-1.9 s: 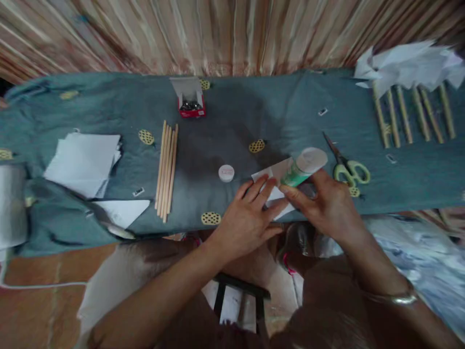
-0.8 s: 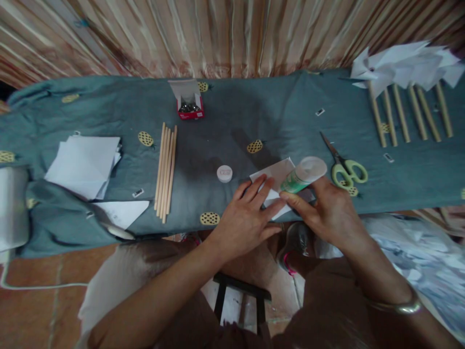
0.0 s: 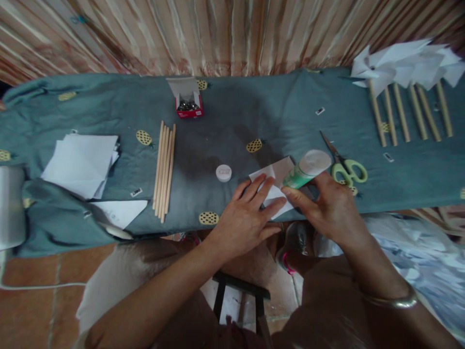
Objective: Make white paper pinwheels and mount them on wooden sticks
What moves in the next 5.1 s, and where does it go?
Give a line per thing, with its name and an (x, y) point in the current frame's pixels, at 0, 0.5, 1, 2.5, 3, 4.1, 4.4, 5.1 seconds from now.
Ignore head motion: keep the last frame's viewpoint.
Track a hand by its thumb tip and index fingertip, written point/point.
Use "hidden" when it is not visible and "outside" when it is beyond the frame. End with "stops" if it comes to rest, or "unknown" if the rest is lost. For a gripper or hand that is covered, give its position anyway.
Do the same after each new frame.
green and white glue stick: (304, 171) (300, 167) (295, 170) (355, 161) (331, 165) (292, 169) (291, 171) (278, 170)
small white glue cap: (224, 173) (224, 173) (224, 173) (224, 173) (222, 169) (248, 180) (248, 180) (239, 182)
white paper pinwheel sheet: (275, 187) (276, 188) (277, 189) (303, 215) stops
left hand: (279, 231)/(285, 200) (279, 231)/(285, 200) (279, 230)/(285, 199) (278, 222)/(283, 193) (228, 174)/(231, 158) (262, 191)/(252, 170) (261, 191)/(251, 171) (256, 193)/(246, 174)
right hand: (286, 189)/(292, 183) (282, 186)/(289, 179) (279, 189)/(286, 180) (349, 158)/(349, 162) (335, 160)/(335, 164) (310, 172)/(304, 175) (308, 176)/(296, 174) (284, 180)/(279, 176)

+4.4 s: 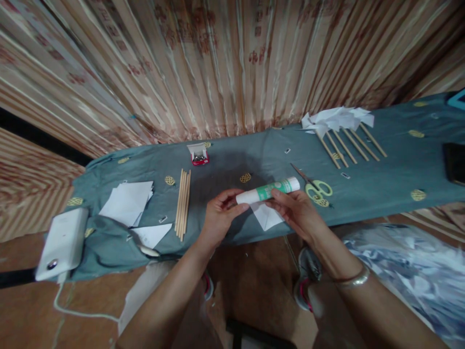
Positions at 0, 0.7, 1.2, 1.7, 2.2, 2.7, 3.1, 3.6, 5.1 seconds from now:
green and white glue stick: (270, 191) (261, 191) (243, 194) (225, 185) (222, 187) stops
small white glue cap: (240, 199) (235, 200) (222, 206) (214, 199) (207, 194) stops
white paper pinwheel sheet: (269, 211) (269, 211) (269, 211) (270, 208) (274, 204) (276, 206) (277, 206) (276, 203) (275, 202)
left hand: (250, 205)/(243, 194) (246, 206)/(240, 196) (239, 205)/(236, 196) (237, 203)/(234, 186) (260, 222)/(263, 213) (274, 235)/(271, 217) (272, 231)/(272, 220) (272, 231)/(276, 220) (273, 231)/(280, 219)
right hand: (272, 190)/(270, 192) (259, 194)/(260, 194) (247, 200)/(248, 195) (288, 213)/(278, 207) (290, 228)/(285, 210) (284, 231)/(281, 214) (285, 227)/(281, 224) (286, 216)/(281, 217) (283, 211)/(283, 215)

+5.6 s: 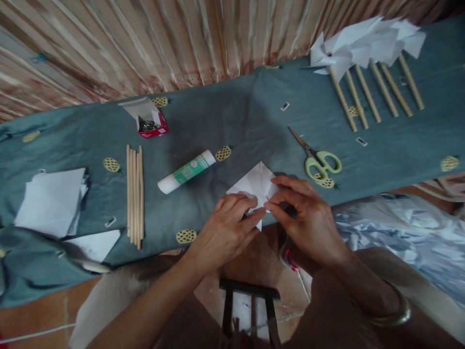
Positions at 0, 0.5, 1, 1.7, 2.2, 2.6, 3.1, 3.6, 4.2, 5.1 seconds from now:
white paper pinwheel sheet: (260, 193) (261, 193) (260, 193) (260, 194) (260, 193) (261, 193) (260, 193) (258, 193) (260, 192) (247, 194)
left hand: (258, 228)/(269, 213) (258, 228)/(269, 212) (257, 226)/(266, 215) (257, 227)/(266, 213) (258, 227)/(267, 215) (258, 228)/(267, 214) (258, 228)/(268, 213) (257, 228)/(266, 215) (257, 224)/(265, 218) (227, 206)/(232, 191)
right hand: (271, 202)/(270, 207) (268, 203)/(271, 204) (268, 206)/(272, 207) (273, 204)/(269, 209) (270, 204)/(270, 209) (270, 204)/(270, 209) (269, 206)/(269, 200) (269, 212)/(259, 201) (280, 199)/(268, 188) (272, 193)/(263, 169)

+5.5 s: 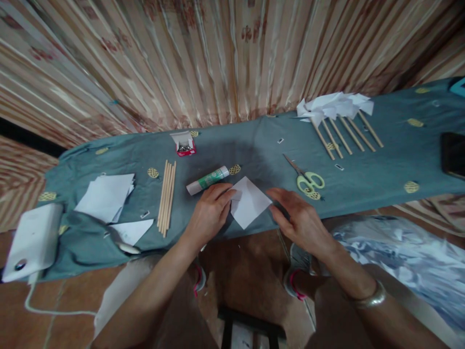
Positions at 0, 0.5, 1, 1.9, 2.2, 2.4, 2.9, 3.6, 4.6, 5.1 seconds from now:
left hand: (230, 200)/(238, 194) (247, 226)/(251, 217) (253, 227)/(254, 222) (243, 234)/(254, 220) (244, 234)/(253, 220) (245, 234)/(254, 220) (245, 233)/(253, 219) (247, 231)/(253, 216) (249, 232)/(254, 218) (238, 226)/(242, 223)
right hand: (273, 208)/(264, 195) (256, 227)/(249, 213) (255, 224)/(251, 224) (256, 213)/(256, 217) (255, 213)/(255, 218) (255, 212)/(256, 217) (256, 212)/(256, 217) (259, 211)/(252, 208) (266, 207)/(250, 194) (267, 204)/(257, 191)

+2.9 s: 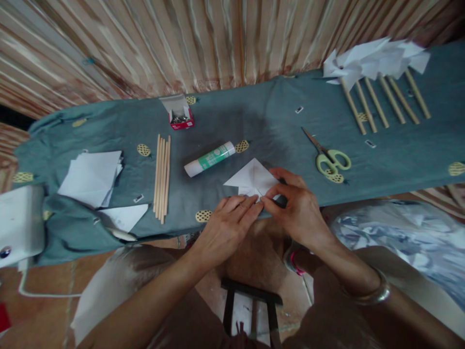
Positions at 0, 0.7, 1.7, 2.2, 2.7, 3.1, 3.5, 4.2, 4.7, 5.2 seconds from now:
white paper pinwheel sheet: (254, 186) (254, 186) (254, 185) (256, 186) (247, 191) (249, 195) (247, 197) (248, 192) stops
left hand: (253, 220)/(262, 204) (255, 217)/(262, 201) (258, 219)/(263, 203) (246, 213)/(250, 209) (215, 193)/(228, 183) (249, 226)/(254, 215) (246, 220)/(249, 216) (240, 214)/(245, 210) (243, 220)/(251, 211) (248, 224)/(257, 212)
right hand: (266, 197)/(266, 202) (270, 195)/(261, 192) (279, 191)/(260, 176) (281, 187)/(269, 172) (280, 199)/(265, 182) (269, 216)/(252, 199) (268, 213)/(264, 219) (263, 210)/(260, 215) (265, 198)/(262, 201) (261, 199)/(261, 201)

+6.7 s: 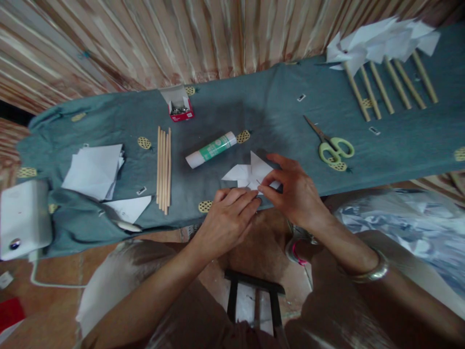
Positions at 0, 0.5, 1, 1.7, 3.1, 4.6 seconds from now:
left hand: (253, 216)/(261, 203) (254, 215)/(261, 203) (255, 216)/(261, 204) (255, 214)/(260, 203) (257, 214)/(261, 203) (238, 197)/(243, 197)
right hand: (262, 185)/(263, 190) (261, 186)/(263, 188) (261, 186)/(262, 188) (263, 188)/(265, 190) (262, 188)/(263, 189) (269, 167)/(256, 151)

